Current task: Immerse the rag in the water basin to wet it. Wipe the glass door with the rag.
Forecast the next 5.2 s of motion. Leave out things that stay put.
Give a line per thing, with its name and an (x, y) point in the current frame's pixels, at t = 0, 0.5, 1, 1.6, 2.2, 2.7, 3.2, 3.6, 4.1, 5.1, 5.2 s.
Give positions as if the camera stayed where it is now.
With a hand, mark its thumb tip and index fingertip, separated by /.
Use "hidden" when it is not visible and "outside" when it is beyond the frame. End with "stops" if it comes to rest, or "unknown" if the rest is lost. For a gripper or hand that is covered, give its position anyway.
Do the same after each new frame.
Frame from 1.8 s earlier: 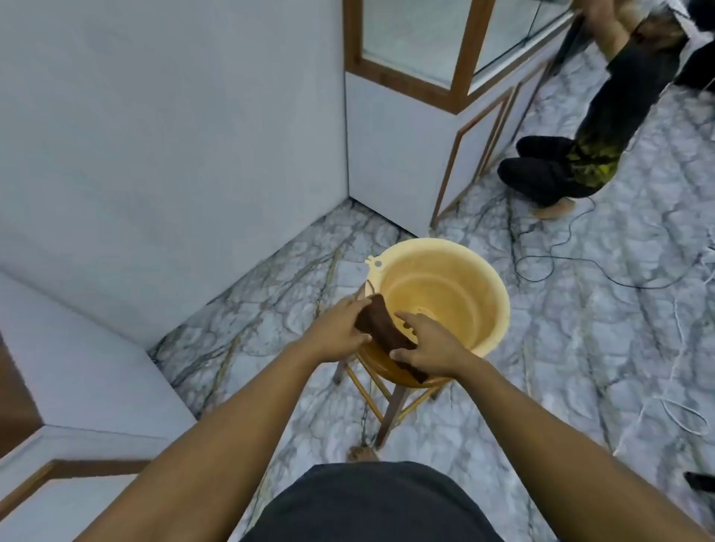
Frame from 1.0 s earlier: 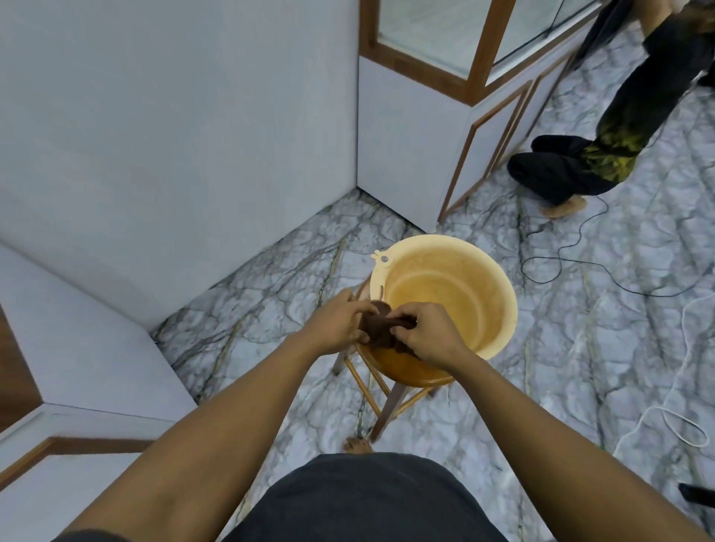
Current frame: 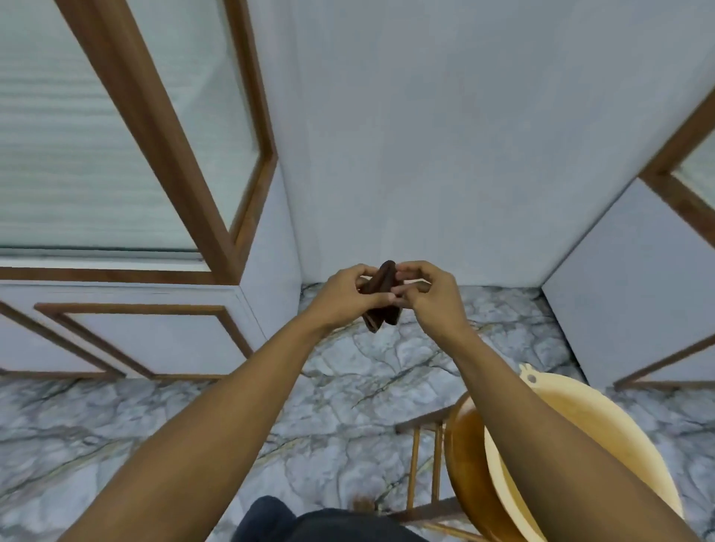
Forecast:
dark brown rag: (383, 294) (317, 237) (283, 132) outside outside outside outside outside outside outside outside
left hand: (398, 297)/(385, 278) (310, 226)/(321, 221) (245, 90)/(257, 86) outside outside outside outside outside outside outside outside
right hand: (409, 290)/(396, 273) (292, 253)/(315, 202) (282, 143)/(283, 99) outside outside outside outside outside outside outside outside

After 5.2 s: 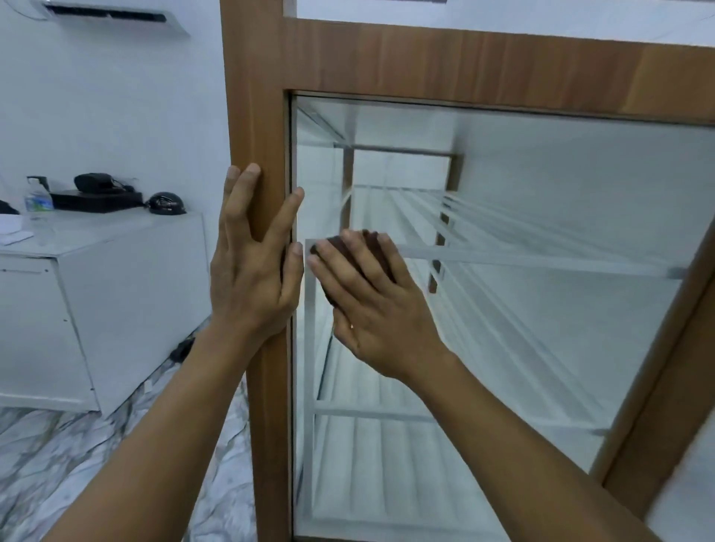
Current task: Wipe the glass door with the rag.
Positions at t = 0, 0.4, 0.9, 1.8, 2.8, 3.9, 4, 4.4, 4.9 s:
dark brown rag: (353, 253) (339, 270) (424, 233) (378, 344) (402, 395) outside outside (472, 527) (493, 456)
left hand: (288, 232)/(290, 187) (293, 275)/(292, 228) (314, 314)/(301, 266) (293, 359)/(288, 314) (291, 435)/(292, 396) (357, 539)/(351, 501) outside/(376, 505) (422, 527)/(423, 492) (411, 463)/(416, 428)
right hand: (345, 292)/(323, 244) (325, 309)/(308, 261) (414, 264)/(403, 211) (363, 367)/(357, 329) (384, 411)/(415, 380) outside/(525, 536) outside (446, 535)/(467, 511) (481, 469)/(497, 438)

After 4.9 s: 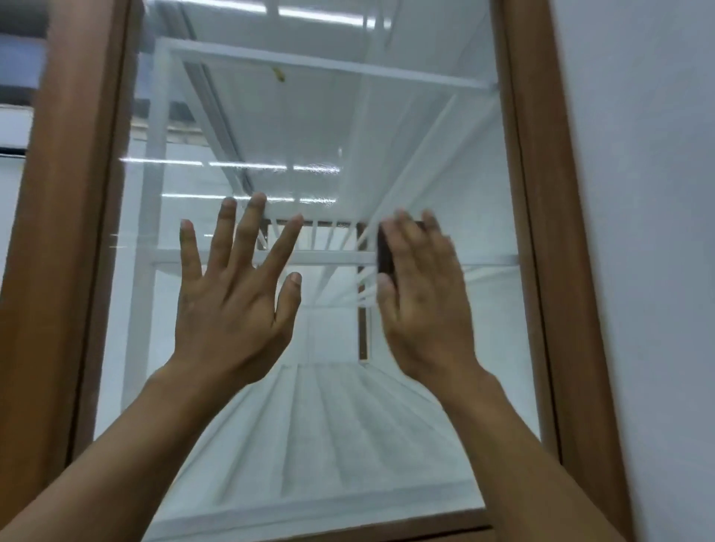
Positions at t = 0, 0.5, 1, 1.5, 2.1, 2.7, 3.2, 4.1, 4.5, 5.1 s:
dark brown rag: (397, 246) (372, 60) outside outside outside outside (206, 105) (177, 126) (165, 132) (184, 343)
left hand: (293, 277)/(293, 217) (285, 65)/(286, 14) outside outside outside (171, 58)/(194, 38) (205, 131)/(221, 118) (197, 155)/(220, 140) (193, 186)/(217, 169) (175, 345)/(200, 315)
right hand: (388, 271)/(394, 217) (359, 86)/(372, 37) outside outside outside (152, 9)/outside (208, 133)/(210, 109) (189, 149)/(181, 111) (175, 150)/(165, 107) (190, 367)/(191, 334)

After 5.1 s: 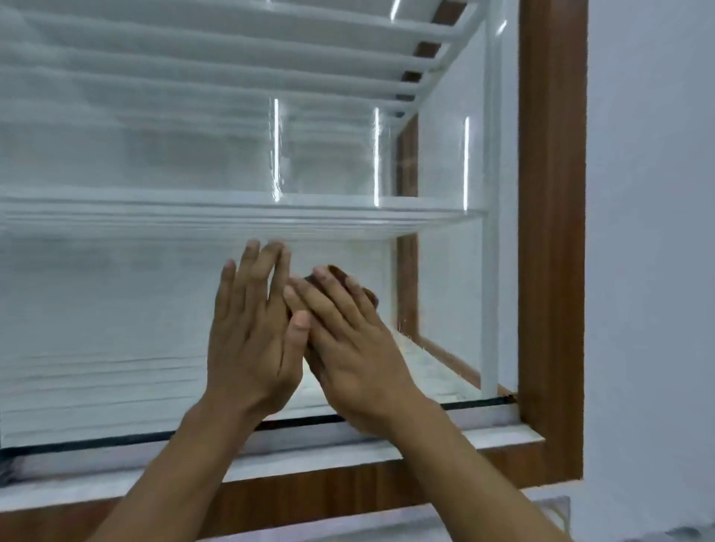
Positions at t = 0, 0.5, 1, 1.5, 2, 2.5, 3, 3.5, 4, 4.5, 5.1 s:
dark brown rag: (337, 292) (421, 364) (424, 348) outside outside outside outside (277, 30) (149, 266) (209, 384) (180, 256)
left hand: (300, 300)/(288, 247) (296, 329)/(280, 276) (303, 333)/(288, 280) outside outside outside outside outside outside (1, 381)/(4, 306) (64, 362)/(71, 293)
right hand: (309, 333)/(301, 281) (407, 402)/(414, 343) (404, 385)/(414, 326) outside outside outside (168, 17)/outside (261, 50)/(295, 6) (127, 305)/(134, 243) (210, 419)/(192, 361) (136, 286)/(168, 222)

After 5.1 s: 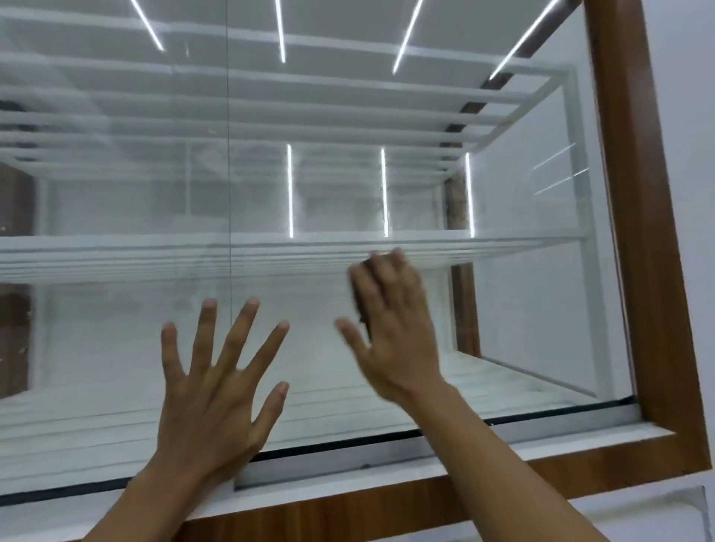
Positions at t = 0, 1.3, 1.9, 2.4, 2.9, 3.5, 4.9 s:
dark brown rag: (371, 286) outside outside outside outside (41, 399) outside
left hand: (283, 379)/(275, 321) outside outside outside outside outside outside
right hand: (339, 312)/(357, 259) outside outside outside outside (26, 442)/(13, 380) outside

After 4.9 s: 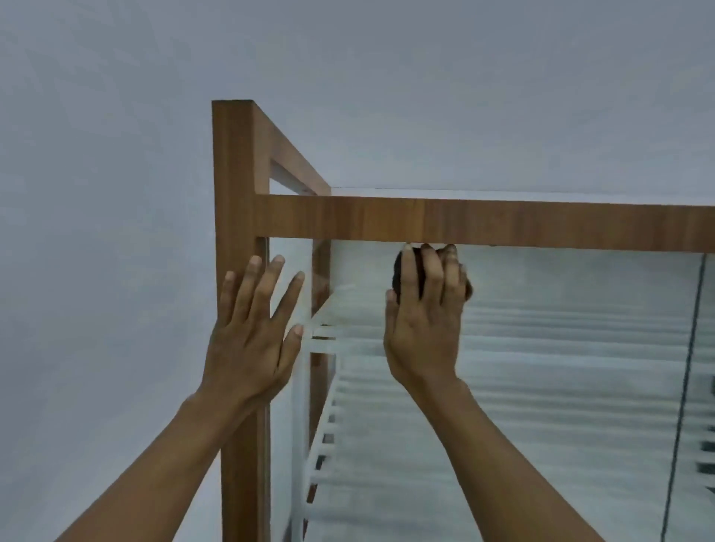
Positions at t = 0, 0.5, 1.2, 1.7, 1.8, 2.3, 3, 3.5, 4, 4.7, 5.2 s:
dark brown rag: (422, 274) (384, 292) (431, 472) outside outside outside outside (297, 318) (228, 297) (235, 238) (267, 272)
left hand: (297, 321)/(293, 270) (257, 325)/(253, 274) (269, 538)/(274, 474) outside outside outside outside/(274, 531) (227, 318)/(220, 266) (138, 310)/(181, 263) (245, 271)/(259, 239) (284, 276)/(294, 246)
right hand: (398, 289)/(413, 251) (357, 302)/(383, 268) (415, 481)/(443, 456) outside outside outside outside/(387, 524) (284, 336)/(282, 296) (219, 300)/(239, 264) (250, 256)/(220, 213) (281, 282)/(268, 249)

